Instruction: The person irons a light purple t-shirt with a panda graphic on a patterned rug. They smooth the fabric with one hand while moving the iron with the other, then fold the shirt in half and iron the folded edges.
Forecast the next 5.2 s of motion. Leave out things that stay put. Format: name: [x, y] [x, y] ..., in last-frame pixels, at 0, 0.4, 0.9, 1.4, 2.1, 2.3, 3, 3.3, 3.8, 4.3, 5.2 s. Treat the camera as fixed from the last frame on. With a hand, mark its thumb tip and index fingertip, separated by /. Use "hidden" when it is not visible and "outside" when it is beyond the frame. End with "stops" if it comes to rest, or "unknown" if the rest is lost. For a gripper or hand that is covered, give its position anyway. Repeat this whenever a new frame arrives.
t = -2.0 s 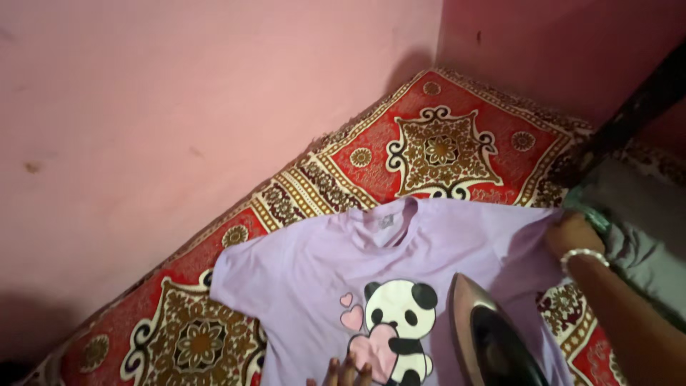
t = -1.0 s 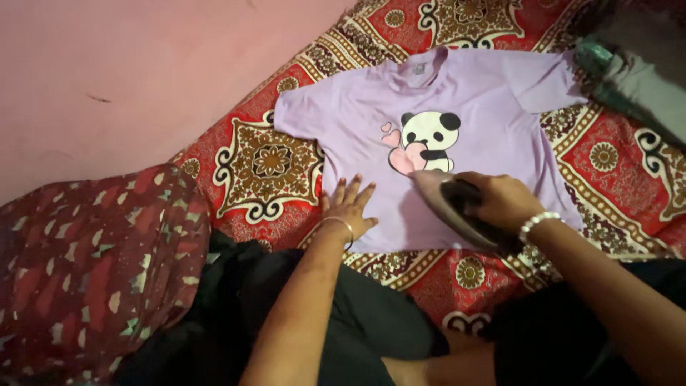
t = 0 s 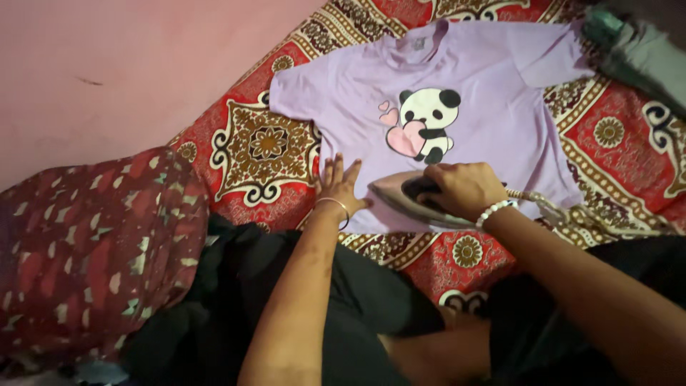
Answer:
pink and black clothes iron: [427, 198] [426, 215] [419, 215] [415, 210] [413, 201] [389, 170] [380, 141] [380, 138] [374, 169] [376, 175] [380, 181]
left hand: [371, 205]/[359, 158] [359, 207]/[355, 167] [365, 184]/[356, 161] [359, 183]/[354, 162] [338, 227]/[326, 212] [336, 240]/[319, 226] [349, 153]/[345, 120] [356, 151]/[345, 119] [346, 151]/[336, 125] [345, 155]/[344, 133] [309, 135]/[306, 141]
right hand: [420, 200]/[432, 184] [426, 215]/[432, 199] [418, 215]/[423, 200] [413, 210]/[415, 195] [419, 197]/[432, 184] [385, 173]/[404, 160] [362, 124]/[381, 100] [361, 118]/[384, 107] [361, 151]/[367, 135] [371, 166]/[373, 138] [376, 174]/[378, 147]

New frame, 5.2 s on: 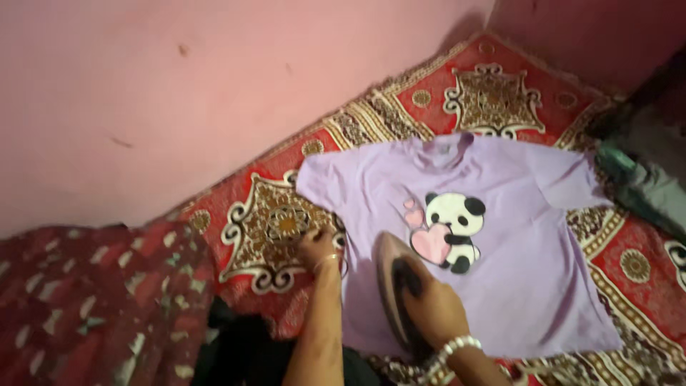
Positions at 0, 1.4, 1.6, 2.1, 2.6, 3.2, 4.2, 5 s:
pink and black clothes iron: [407, 296] [375, 226] [374, 227] [374, 228] [376, 228] [373, 215] [369, 196] [352, 196]
left hand: [329, 225]/[323, 230] [328, 168]/[316, 179] [299, 167]/[299, 175] [306, 158]/[305, 172] [300, 160]/[292, 169] [343, 181]/[338, 160] [313, 184]/[295, 166] [303, 186]/[286, 171]
right hand: [406, 289]/[409, 259] [368, 216]/[377, 189] [368, 216]/[376, 190] [369, 216]/[376, 191] [371, 218]/[377, 193] [367, 203]/[375, 176] [361, 181]/[367, 166] [353, 187]/[356, 175]

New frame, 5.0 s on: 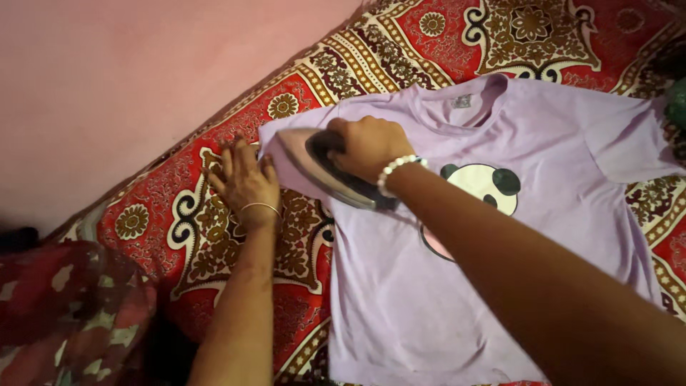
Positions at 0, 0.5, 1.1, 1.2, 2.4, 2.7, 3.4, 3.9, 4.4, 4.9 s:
pink and black clothes iron: [334, 167] [323, 164] [359, 215] [376, 249] [491, 317] [491, 317] [483, 328] [472, 296] [457, 319] [465, 334]
light purple panda t-shirt: [477, 220] [477, 220] [477, 220] [477, 220] [467, 233] [473, 237] stops
left hand: [268, 154]/[243, 134] [264, 163]/[242, 137] [269, 162]/[252, 146] [269, 165]/[255, 147] outside/[370, 298] [369, 354]/[365, 301] [406, 281]/[389, 230] [406, 264]/[386, 220] [402, 284]/[384, 237] [400, 274]/[385, 237]
right hand: [334, 158]/[337, 139] [320, 158]/[335, 139] [354, 217]/[362, 197] [372, 258]/[379, 237] outside/[604, 339] outside [491, 330]/[513, 293] [462, 291]/[487, 253] [460, 303]/[464, 273] [466, 328]/[467, 306]

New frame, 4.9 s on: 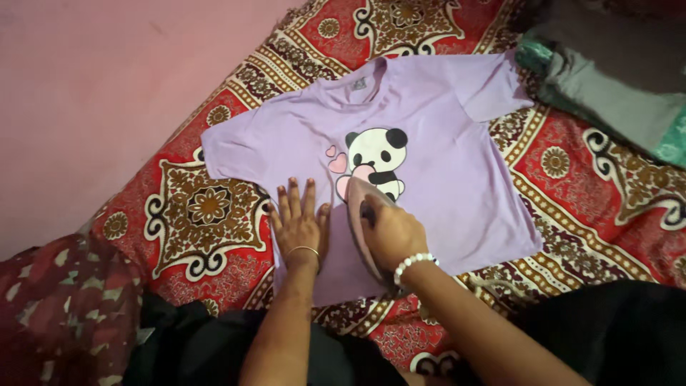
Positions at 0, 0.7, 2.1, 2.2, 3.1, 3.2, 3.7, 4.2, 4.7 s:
pink and black clothes iron: [375, 233] [376, 227] [448, 200] [444, 188] [432, 183] [428, 188] [429, 197] [423, 195] [430, 198]
left hand: [326, 204]/[309, 179] [322, 200]/[305, 174] [342, 187]/[325, 159] [343, 186]/[326, 157] [419, 167]/[434, 149] [418, 175]/[428, 164] [418, 178]/[430, 166] [410, 181]/[422, 165] [407, 192]/[423, 169]
right hand: [363, 220]/[366, 208] [361, 223]/[374, 182] [447, 195]/[447, 162] [445, 182]/[439, 150] [438, 173]/[444, 166] [439, 187]/[445, 178] [434, 196]/[441, 182] [433, 195]/[435, 183] [431, 195]/[452, 190]

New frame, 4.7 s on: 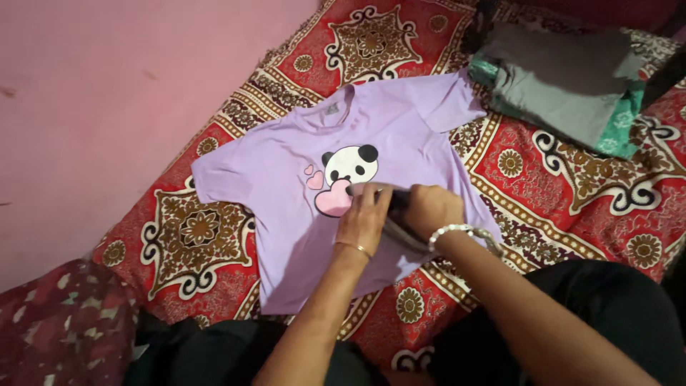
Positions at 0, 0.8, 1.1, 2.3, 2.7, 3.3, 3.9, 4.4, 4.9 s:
pink and black clothes iron: [399, 214] [426, 195] [429, 205] hidden [455, 173] [444, 162] [439, 174] [445, 193] [410, 215]
left hand: [375, 210]/[386, 189] [358, 213]/[338, 183] [359, 211]/[341, 181] [497, 245]/[499, 239] [499, 275]/[502, 261] [370, 171]/[352, 146] [367, 183]/[348, 159] [361, 233]/[345, 203] [341, 241]/[311, 217]
right hand: [396, 211]/[416, 205] [423, 182]/[430, 160] [426, 196]/[434, 169] unknown

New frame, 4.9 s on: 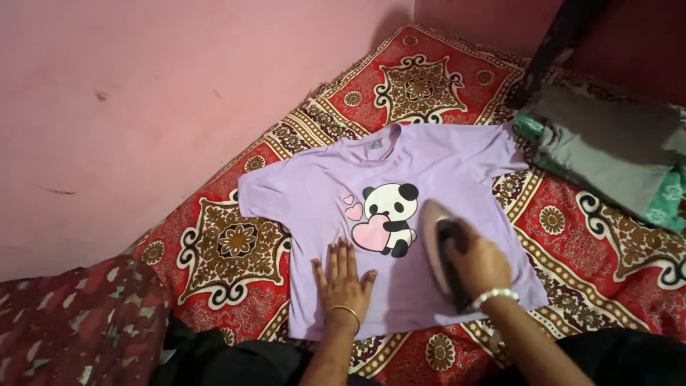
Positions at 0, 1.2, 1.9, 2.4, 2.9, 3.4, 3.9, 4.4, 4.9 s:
pink and black clothes iron: [450, 255] [361, 272] [337, 234] [324, 229] [312, 231] [306, 204] [308, 241] [317, 296] [286, 202]
left hand: [374, 270]/[347, 241] [315, 303]/[294, 237] [299, 210]/[273, 184] [262, 210]/[250, 205] [224, 206]/[205, 203] [279, 202]/[266, 184] [265, 204]/[247, 189] [272, 202]/[251, 188] [252, 205]/[241, 190]
right hand: [448, 249]/[456, 224] [356, 270]/[354, 245] [335, 237]/[333, 205] [322, 223]/[323, 198] [312, 225]/[313, 200] [305, 195]/[303, 172] [307, 239]/[296, 219] [325, 307]/[299, 282] [280, 195]/[281, 170]

